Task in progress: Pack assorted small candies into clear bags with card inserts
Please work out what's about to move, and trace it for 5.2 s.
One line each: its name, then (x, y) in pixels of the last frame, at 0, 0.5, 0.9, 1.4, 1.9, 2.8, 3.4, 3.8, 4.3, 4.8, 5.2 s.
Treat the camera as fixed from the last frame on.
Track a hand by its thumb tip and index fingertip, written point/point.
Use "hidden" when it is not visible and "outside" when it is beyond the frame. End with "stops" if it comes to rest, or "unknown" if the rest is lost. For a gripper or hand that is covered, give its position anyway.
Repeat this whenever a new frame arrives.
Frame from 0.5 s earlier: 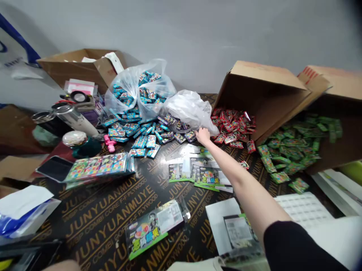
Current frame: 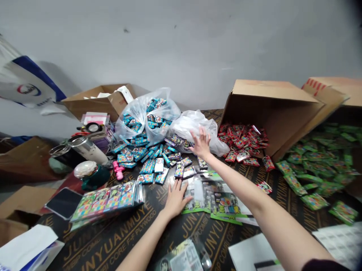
clear bag with card insert: (181, 260) (181, 260) (181, 260) (181, 260) (181, 260) (181, 260) outside outside outside outside outside
white plastic bag of purple candies: (197, 132) (185, 117) (184, 126) (196, 127) (200, 130) stops
purple candy packet: hidden hidden hidden hidden (188, 174) outside (222, 268) outside outside hidden hidden
left hand: (191, 198)/(188, 184) (192, 198)/(188, 184) (192, 199)/(189, 183) (192, 200)/(189, 183) (176, 201)/(180, 192) outside outside/(189, 245) outside/(187, 247) outside/(188, 239) outside/(188, 232) outside/(214, 260)
right hand: (190, 147)/(193, 132) (186, 111)/(183, 114) (185, 135)/(180, 126) (201, 132)/(204, 125) (196, 176)/(195, 169) outside/(221, 258) outside/(223, 248) outside/(219, 261) outside/(222, 242) outside/(217, 243) (262, 195)/(265, 181)

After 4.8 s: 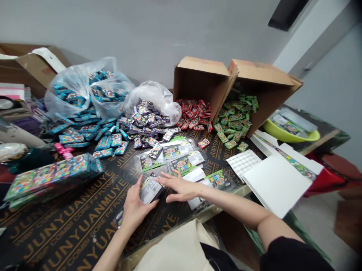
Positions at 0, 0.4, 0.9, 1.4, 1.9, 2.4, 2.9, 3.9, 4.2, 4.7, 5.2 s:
clear bag with card insert: (145, 196) (151, 202) (137, 209) (142, 200) (148, 198) (139, 197) (146, 200) (146, 209) (141, 214) (146, 211) (138, 211)
red candy packet: (203, 143) (202, 142) (182, 164) (166, 185) (166, 186) (165, 186) (162, 180) (167, 199) hidden hidden hidden
green candy packet: hidden hidden (228, 146) (228, 146) (228, 146) (228, 146) (228, 146) (223, 144) (168, 176) (166, 176) (163, 176)
left hand: (154, 198)/(142, 176) (152, 214)/(164, 189) (158, 213)/(164, 195) (154, 209)/(143, 173) (159, 207)/(144, 171) (155, 207)/(156, 205) (162, 194)/(146, 176) (157, 216)/(150, 186) (145, 205)/(141, 198) (142, 198)/(142, 194) (138, 196)/(140, 192)
right hand: (167, 193)/(159, 172) (200, 146)/(203, 138) (181, 171)/(178, 152) (167, 201)/(166, 171) (169, 200)/(164, 172) (180, 193)/(166, 191) (162, 187)/(164, 168) (218, 149)/(225, 142) (175, 180)/(174, 165) (146, 187)/(145, 183) (167, 182)/(164, 162)

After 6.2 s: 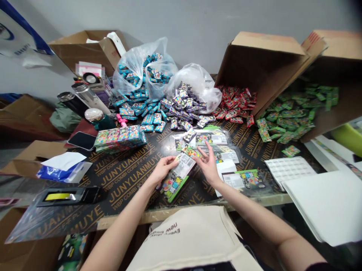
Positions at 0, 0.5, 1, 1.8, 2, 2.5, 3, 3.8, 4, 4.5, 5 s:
clear bag with card insert: (177, 177) (187, 182) (190, 181) (189, 183) (190, 184) (178, 176) stops
green candy packet: (191, 153) (186, 161) hidden hidden hidden hidden hidden hidden hidden hidden hidden
white sticker sheet: (226, 171) (226, 171) (226, 171) (226, 171) (226, 171) (226, 178) (224, 167) (225, 173) (219, 177) (224, 173) (229, 176)
clear bag with card insert: (243, 180) (243, 180) (243, 180) (243, 180) (243, 180) (243, 180) (243, 180) (243, 180) (243, 180) (270, 186) (240, 182)
left hand: (180, 164)/(181, 162) (177, 160)/(181, 163) (187, 161)/(186, 159) (187, 166)/(187, 164) (186, 170)/(186, 167) (206, 169)/(204, 163) (204, 159)/(201, 160) (209, 165)/(205, 165) (208, 167)/(203, 170) (210, 164)/(206, 167) (218, 171)/(218, 170)
right hand: (197, 159)/(201, 144) (195, 157)/(197, 148) (198, 159)/(196, 158) (200, 163)/(197, 162) (199, 165)/(194, 162) (231, 164)/(233, 155) (234, 170)/(232, 162) (232, 165)/(231, 168) (234, 171)/(234, 164) (270, 170)/(270, 167) (237, 173)/(238, 167)

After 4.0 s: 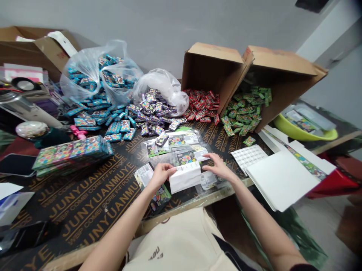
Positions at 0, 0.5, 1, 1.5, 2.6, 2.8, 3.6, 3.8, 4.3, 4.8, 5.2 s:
clear bag with card insert: (151, 186) (151, 186) (151, 186) (151, 186) (158, 190) (158, 190) (158, 192) (156, 194) (159, 194) (154, 161) (152, 195)
white sticker sheet: (186, 178) (193, 173) (200, 175) (195, 177) (194, 180) stops
clear bag with card insert: (213, 178) (232, 176) (211, 178) stops
left hand: (179, 169)/(175, 173) (182, 166)/(179, 170) (192, 171)/(192, 171) (190, 170)/(189, 172) (151, 168)/(150, 166) (155, 167)/(155, 165) (155, 172)/(154, 172) (153, 174)/(153, 172) (158, 173)/(157, 166) (136, 179)/(134, 173) (149, 174)/(150, 170)
right hand: (204, 168)/(204, 161) (231, 161)/(232, 159) (209, 169)/(209, 163) (198, 167)/(195, 168) (184, 160)/(187, 146) (166, 158)/(172, 139) (158, 159)/(159, 132) (153, 169)/(148, 141) (155, 168)/(158, 145) (168, 156)/(178, 140) (156, 172)/(157, 153)

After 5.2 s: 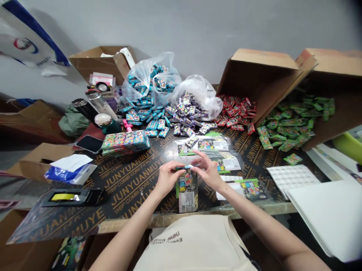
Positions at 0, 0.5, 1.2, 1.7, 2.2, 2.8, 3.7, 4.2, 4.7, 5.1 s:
clear bag with card insert: (187, 190) (188, 190) (187, 190) (162, 162) (133, 168) (137, 155) (130, 160) stops
clear bag with card insert: hidden hidden hidden (222, 162) (222, 162) (222, 162) (220, 162) (179, 166) (181, 180) (182, 180)
left hand: (185, 170)/(186, 167) (185, 171)/(187, 172) (187, 172)/(183, 173) (164, 170)/(164, 163) (147, 170)/(147, 159) (140, 148)/(135, 138) (152, 163)/(143, 155) (169, 157)/(182, 154) (188, 175)/(194, 172) (189, 175)/(194, 169)
right hand: (192, 170)/(193, 152) (197, 165)/(194, 154) (183, 169)/(189, 168) (196, 153)/(195, 150) (166, 192)/(164, 179) (165, 196)/(161, 184) (216, 151)/(220, 153) (188, 154)/(190, 153) (186, 169)/(191, 163) (192, 175)/(186, 162)

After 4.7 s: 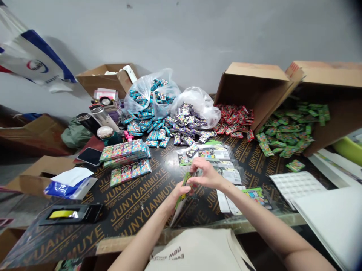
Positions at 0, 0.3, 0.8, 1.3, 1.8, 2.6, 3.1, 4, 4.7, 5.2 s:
clear bag with card insert: (182, 194) (183, 194) (191, 189) (193, 191) (194, 192) (199, 199) (181, 188) (162, 193) (169, 195) (172, 200)
blue candy packet: hidden hidden hidden hidden hidden hidden hidden (193, 167) (190, 189) hidden
left hand: (189, 187)/(195, 184) (191, 188)/(195, 180) (187, 177)/(187, 185) unknown
right hand: (187, 181)/(192, 175) (194, 187)/(187, 173) (191, 174)/(189, 173) (197, 171)/(192, 170) (198, 167)/(196, 170) (201, 173)/(200, 174) (180, 161)/(179, 151) (194, 176)/(192, 159) (193, 208)/(190, 178) (189, 156)/(193, 140)

